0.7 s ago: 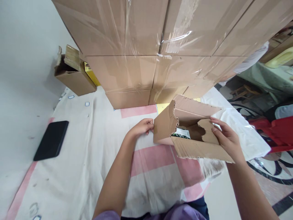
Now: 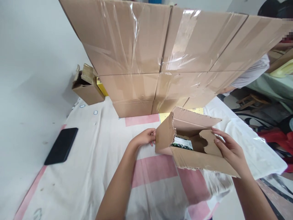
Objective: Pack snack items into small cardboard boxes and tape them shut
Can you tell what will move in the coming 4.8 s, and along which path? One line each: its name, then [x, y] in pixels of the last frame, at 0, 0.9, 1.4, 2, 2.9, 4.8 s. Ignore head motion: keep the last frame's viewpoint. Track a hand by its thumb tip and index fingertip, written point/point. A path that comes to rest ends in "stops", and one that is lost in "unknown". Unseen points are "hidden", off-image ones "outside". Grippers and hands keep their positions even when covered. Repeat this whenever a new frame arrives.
small brown cardboard box with torn flaps: [192, 142] [187, 151] [186, 140] [189, 140] [186, 143] [186, 143]
small white tape dispenser: hidden hidden [229, 142] [220, 141] [225, 142] [228, 143]
left hand: [156, 140]/[154, 137] [165, 135]/[167, 122] [166, 135]/[169, 132] [181, 154]/[179, 139] [227, 155]/[224, 147] [235, 155]/[229, 160]
right hand: [214, 138]/[212, 132] [216, 138]/[220, 126] [206, 144]/[214, 130] [231, 141]/[233, 137] [233, 140]/[224, 133] unknown

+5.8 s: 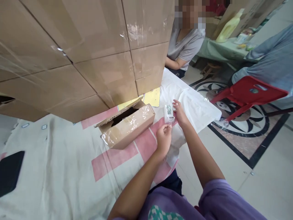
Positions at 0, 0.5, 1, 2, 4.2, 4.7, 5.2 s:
small brown cardboard box with torn flaps: [127, 124] [127, 124] [131, 120] [130, 120] [175, 72] [177, 76] [177, 76]
small brown cardboard box with old tape on its flaps: [21, 109] [21, 109] [21, 109] [21, 109] [21, 109] [21, 109] [8, 100]
yellow snack box: hidden hidden hidden hidden hidden [9, 92] [29, 91]
left hand: [171, 126]/[173, 129] [151, 133]/[154, 133] [122, 130]/[120, 115] [120, 135]/[123, 122] unknown

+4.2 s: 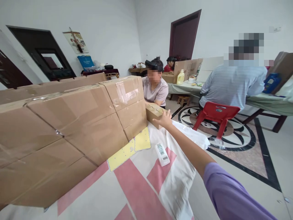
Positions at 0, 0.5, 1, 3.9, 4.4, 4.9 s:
small brown cardboard box with old tape on its flaps: outside outside outside hidden [95, 204] hidden
yellow snack box: hidden outside outside hidden outside [103, 173]
right hand: [153, 121]/[162, 112] outside/[3, 212] outside/[0, 182] unknown

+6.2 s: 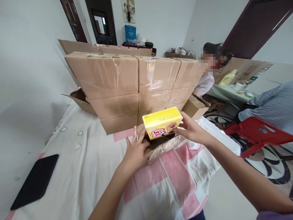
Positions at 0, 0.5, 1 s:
small brown cardboard box with old tape on its flaps: [163, 144] [167, 148] [156, 142]
yellow snack box: [163, 123] [168, 128] hidden
left hand: [151, 149]/[150, 149] [153, 148]/[149, 145] [141, 150]/[135, 154]
right hand: [174, 129]/[171, 116] [173, 139]/[166, 131] unknown

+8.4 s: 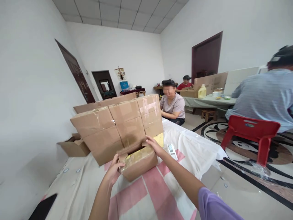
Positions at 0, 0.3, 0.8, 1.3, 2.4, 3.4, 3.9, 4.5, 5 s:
left hand: [125, 163]/[122, 153] [124, 158]/[124, 157] [124, 156]/[124, 156] [138, 164]/[140, 154] [173, 153]/[170, 155] [175, 152]/[172, 155] [178, 160]/[176, 163] [159, 154]/[157, 155] [146, 160]/[146, 160]
right hand: [148, 139]/[144, 139] [151, 140]/[146, 147] [156, 141]/[154, 141] [173, 149]/[173, 147] [174, 143]/[171, 144] [175, 141]/[171, 145] [174, 142]/[172, 146] [163, 161]/[160, 158] [148, 162]/[147, 163]

